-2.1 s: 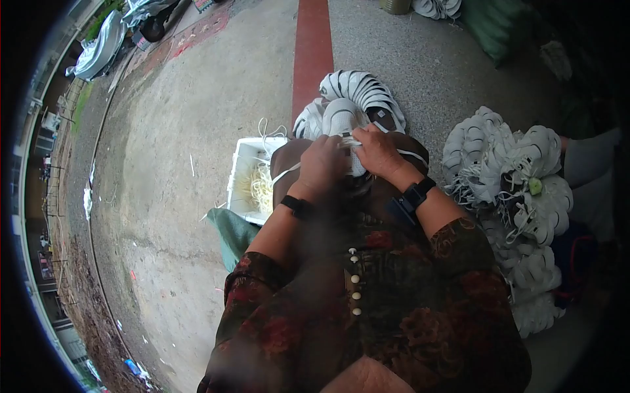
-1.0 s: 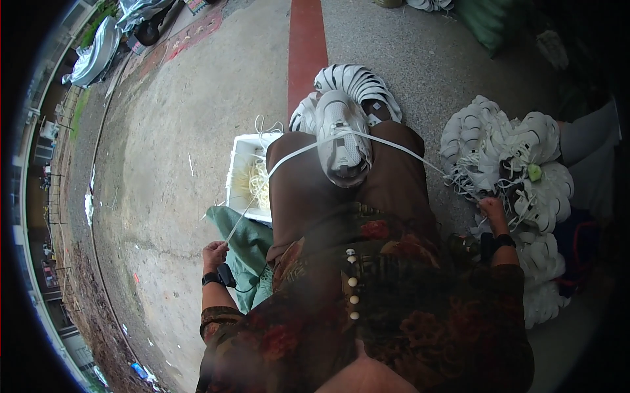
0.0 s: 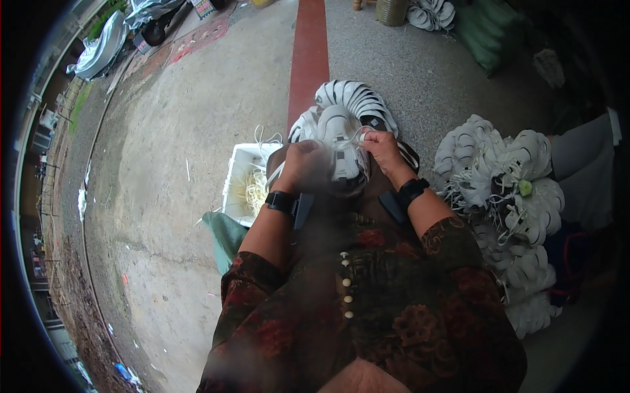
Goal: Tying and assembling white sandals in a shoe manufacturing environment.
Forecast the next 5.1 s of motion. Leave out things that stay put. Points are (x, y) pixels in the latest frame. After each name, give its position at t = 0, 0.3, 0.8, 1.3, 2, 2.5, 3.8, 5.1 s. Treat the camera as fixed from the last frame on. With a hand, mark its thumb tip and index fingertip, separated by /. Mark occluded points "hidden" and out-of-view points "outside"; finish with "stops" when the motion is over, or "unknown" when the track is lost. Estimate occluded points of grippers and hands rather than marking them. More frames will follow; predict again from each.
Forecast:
white shoe upper: (342, 147) (339, 147) (336, 146) (338, 144) (337, 128) (338, 133) (336, 135) (338, 143)
white shoelace: (342, 141) (340, 142) (339, 143) (343, 142) (368, 136) (342, 141) (373, 139) (349, 141)
left hand: (326, 152)/(325, 156) (324, 151)/(324, 156) (324, 152)/(326, 155) (334, 160)/(326, 154) (327, 156)/(323, 155) (348, 157)/(349, 148) (327, 158)/(324, 160) (336, 156)/(336, 153)
right hand: (359, 145)/(362, 147) (353, 147)/(358, 146) (352, 154)/(356, 148) (360, 153)/(357, 143) (333, 150)/(333, 152) (360, 154)/(361, 153) (334, 157)/(338, 159) (357, 150)/(357, 150)

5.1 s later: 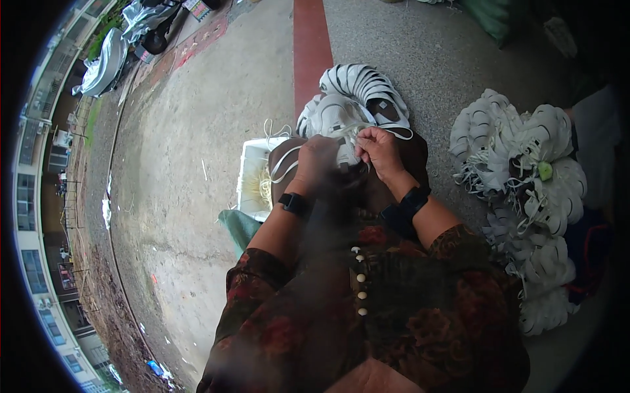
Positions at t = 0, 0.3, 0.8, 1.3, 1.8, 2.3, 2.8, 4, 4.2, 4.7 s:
left hand: (335, 149)/(335, 145) (333, 150)/(330, 151) (336, 149)/(334, 150) (340, 145)/(339, 146) (349, 144)/(346, 136) (340, 119)/(341, 127) (327, 123)/(330, 128) stops
right hand: (357, 141)/(356, 141) (354, 139)/(355, 143) (353, 140)/(354, 139) (354, 143)/(352, 140) (356, 131)/(357, 131) (363, 128)/(360, 125) (357, 141)/(358, 143) (351, 139)/(353, 139) (352, 141)/(350, 141) (356, 139)/(353, 137)

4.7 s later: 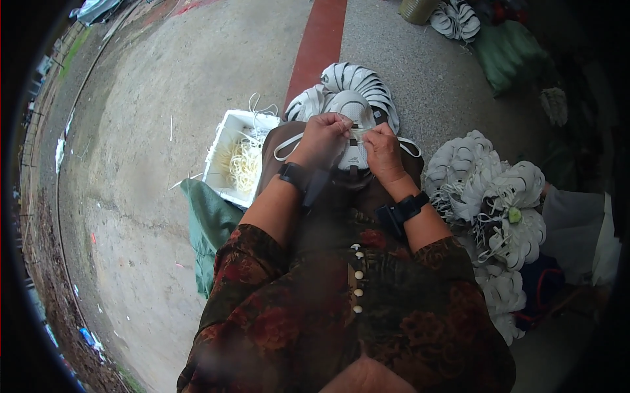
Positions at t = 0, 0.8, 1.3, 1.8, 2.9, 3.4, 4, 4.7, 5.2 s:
white shoe upper: (352, 136) (349, 130) (343, 127) (343, 137) (346, 141) (347, 136) (349, 138) stops
left hand: (351, 121)/(352, 126) (345, 154)/(342, 132) (339, 152)/(341, 145) (318, 144)/(316, 146) (189, 169)/(191, 173) (330, 136)/(320, 134) (334, 128)/(336, 134) (335, 128)/(338, 121) (337, 153)/(330, 125)
right hand: (367, 141)/(366, 139) (361, 145)/(362, 143) (357, 141)/(356, 140) (371, 141)/(365, 131) (450, 178)/(453, 177) (364, 137)/(367, 136) (360, 127)/(362, 134) (377, 150)/(382, 150) (423, 153)/(422, 146)

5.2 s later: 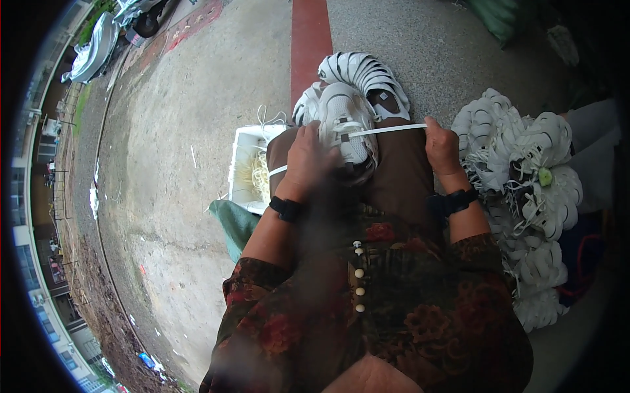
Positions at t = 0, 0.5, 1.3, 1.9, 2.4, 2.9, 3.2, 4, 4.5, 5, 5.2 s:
left hand: (334, 151)/(320, 125) (307, 149)/(302, 153) (337, 143)/(335, 128) (336, 144)/(334, 136) (319, 148)/(319, 145) (241, 196)/(238, 188) (227, 216)/(227, 216) (322, 148)/(321, 151) (327, 140)/(325, 147) (330, 137)/(331, 143) (331, 137)/(329, 142)
right hand: (425, 129)/(422, 122) (442, 139)/(439, 132) (368, 134)/(368, 124) (365, 123)/(363, 120) (376, 139)/(361, 137) (470, 172)/(470, 170) (475, 199)/(474, 198) (367, 130)/(375, 134) (361, 130)/(369, 132) (365, 143)/(367, 143) (368, 139)/(370, 139)

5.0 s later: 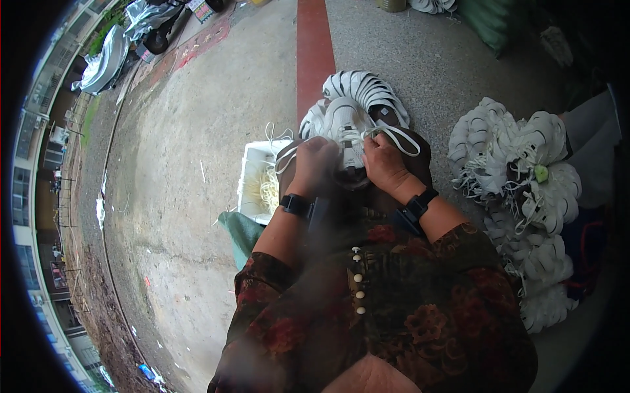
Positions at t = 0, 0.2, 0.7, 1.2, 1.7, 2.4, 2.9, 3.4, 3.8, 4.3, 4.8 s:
white shoe upper: (348, 139) (349, 138) (347, 126) (351, 140) (351, 127) (350, 143) stops
left hand: (334, 146)/(335, 152) (335, 146)/(333, 151) (333, 153)/(333, 150) (333, 152)/(330, 152) (365, 155)/(359, 155) (253, 206)/(249, 203) (313, 168)/(315, 164) (256, 195)/(256, 195) (270, 194)/(270, 198) (332, 162)/(330, 167) (333, 151)/(334, 158)
right hand: (367, 151)/(368, 151) (369, 147)/(370, 148) (342, 152)/(342, 152) (387, 138)/(391, 142) (388, 138)/(390, 140) (442, 162)/(443, 154) (391, 153)/(393, 151) (462, 154)/(461, 154) (446, 143)/(446, 144) (369, 147)/(375, 148) (367, 157)/(372, 156)

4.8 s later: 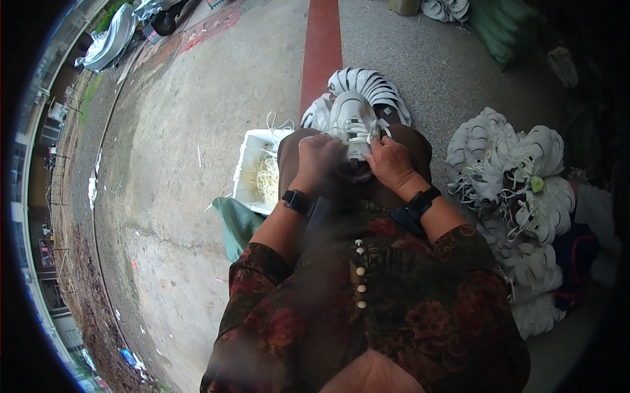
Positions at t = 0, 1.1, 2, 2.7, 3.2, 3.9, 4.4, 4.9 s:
white shoelace: (355, 133) (355, 129) (359, 128) (356, 140) (358, 139) (355, 137) (354, 138) (375, 127)
left hand: (339, 141)/(339, 149) (338, 152)/(332, 152) (369, 154)/(366, 154) (320, 177)/(315, 176) (323, 169)/(316, 169) (319, 166)/(315, 167) (316, 165)/(313, 165) (332, 148)/(331, 149)
right hand: (372, 151)/(377, 150) (348, 149)/(348, 150) (376, 150)/(379, 150) (369, 164)/(379, 162) (366, 178)/(367, 174) (361, 183)/(361, 180) (363, 175)/(358, 172) (380, 173)/(377, 154)

